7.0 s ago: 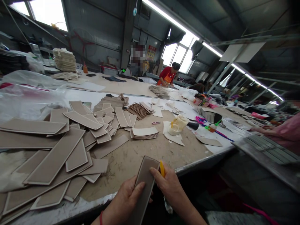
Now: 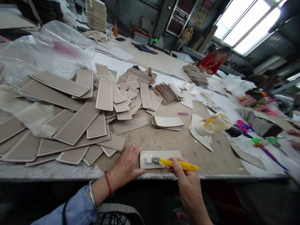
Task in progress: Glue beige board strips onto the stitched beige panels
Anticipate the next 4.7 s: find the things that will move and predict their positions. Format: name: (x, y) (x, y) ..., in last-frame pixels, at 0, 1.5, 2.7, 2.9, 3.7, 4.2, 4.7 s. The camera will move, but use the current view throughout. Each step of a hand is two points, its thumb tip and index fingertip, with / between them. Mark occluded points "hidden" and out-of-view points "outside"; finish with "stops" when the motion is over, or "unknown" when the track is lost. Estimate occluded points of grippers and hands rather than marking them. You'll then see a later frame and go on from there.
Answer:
yellow-handled glue brush: (170, 163) (154, 134) (173, 140) (182, 159) (184, 169) stops
stitched beige panel: (162, 159) (159, 165) (162, 166) stops
beige board strip: (130, 124) (127, 125) (152, 137) (162, 158) (161, 164) stops
beige board strip: hidden (129, 126) (142, 139) stops
left hand: (142, 170)/(143, 152) (142, 178)/(143, 156) (142, 177)/(142, 156) (143, 176)/(143, 156) (144, 175)/(144, 155) (142, 173)/(146, 157) (140, 171)/(145, 163)
right hand: (176, 160)/(173, 159) (140, 133)/(139, 129) (157, 146)/(160, 143) (171, 166)/(168, 156) (167, 171)/(166, 162) stops

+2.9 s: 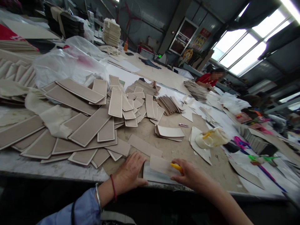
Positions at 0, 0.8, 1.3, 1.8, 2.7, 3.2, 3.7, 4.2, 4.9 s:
yellow-handled glue brush: (184, 169) (185, 180) (185, 179) (185, 179) (184, 176) (196, 188) (195, 201) (191, 203) (202, 196)
beige board strip: (165, 167) (163, 173) (165, 173) (164, 172) (161, 172) (164, 172) (166, 172) (164, 173) (167, 173)
left hand: (146, 183)/(147, 163) (147, 182)/(148, 162) (146, 180)/(151, 164) (144, 178)/(149, 170) (144, 179)/(152, 173) (145, 176)/(153, 176) (143, 176)/(153, 175) (143, 176)/(153, 175) (152, 177)/(158, 170)
right hand: (174, 175)/(171, 165) (169, 181)/(168, 172) (169, 180)/(168, 173) (169, 181)/(168, 173) (169, 180)/(168, 172) (180, 180)/(175, 168) (184, 190)/(177, 176) (178, 188)/(172, 176) (196, 185)/(189, 179)

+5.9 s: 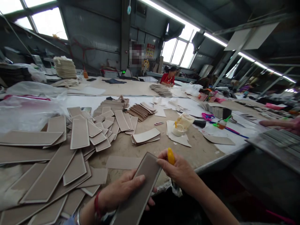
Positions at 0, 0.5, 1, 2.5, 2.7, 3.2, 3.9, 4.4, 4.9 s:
yellow-handled glue brush: (173, 170) (161, 179) (160, 183) (167, 181) (168, 178) (166, 178) (166, 179) (160, 191) (161, 187)
stitched beige panel: (138, 191) (137, 191) (139, 193) (136, 209) (140, 197) (138, 171) (136, 197) (140, 199) (143, 198)
beige board strip: (138, 191) (137, 191) (139, 193) (136, 209) (140, 197) (138, 171) (136, 197) (140, 199) (143, 198)
left hand: (147, 175)/(152, 175) (141, 182)/(146, 189) (144, 186)/(146, 194) (147, 193)/(149, 195) (140, 210)/(143, 200) (123, 177)/(127, 173) (137, 191)/(137, 197) (139, 186)/(147, 184) (141, 189)/(148, 181)
right hand: (158, 161)/(159, 162) (148, 170)/(147, 171) (149, 173)/(147, 169) (150, 172)/(155, 177) (152, 168)/(156, 172) (157, 157)/(161, 164) (151, 164)/(156, 171) (152, 176)/(153, 189) (152, 175)/(151, 187)

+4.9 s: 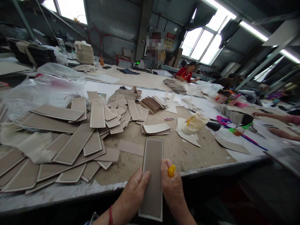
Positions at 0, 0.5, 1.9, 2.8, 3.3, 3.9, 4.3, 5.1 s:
yellow-handled glue brush: (171, 174) (171, 173) (166, 174) (166, 176) (167, 169) (169, 168) (168, 170) (162, 172)
stitched beige panel: (152, 179) (151, 180) (150, 180) (147, 183) (148, 186) (149, 185) (150, 186) (145, 186)
beige board strip: (152, 179) (151, 180) (150, 180) (147, 183) (148, 186) (149, 185) (150, 186) (145, 186)
left hand: (153, 171)/(157, 166) (151, 172)/(156, 167) (151, 175)/(154, 168) (148, 170)/(152, 170) (150, 176)/(155, 175) (151, 178)/(156, 174) (152, 177)/(157, 173) (147, 174)/(152, 173)
right hand: (162, 162)/(160, 172) (162, 161)/(159, 171) (160, 164)/(159, 173) (158, 163)/(159, 176) (160, 156)/(161, 168) (161, 157)/(161, 169) (162, 159)/(161, 169) (157, 154)/(157, 166)

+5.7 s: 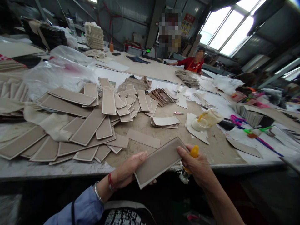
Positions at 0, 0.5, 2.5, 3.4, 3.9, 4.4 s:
yellow-handled glue brush: (189, 164) (187, 171) (187, 158) (173, 155) stops
stitched beige panel: (161, 162) (163, 156) (150, 149) (148, 171) (149, 176) (148, 178)
beige board strip: (161, 162) (163, 156) (150, 149) (148, 171) (149, 176) (148, 178)
left hand: (148, 152)/(154, 161) (139, 147)/(151, 157) (155, 141)/(162, 147) (158, 154)/(162, 171) (161, 163)/(163, 187) (161, 166)/(159, 189)
right hand: (178, 148)/(180, 153) (182, 153)/(185, 162) (176, 146)/(171, 141) (166, 149)/(166, 150) (166, 150)/(167, 153) (165, 151)/(166, 154)

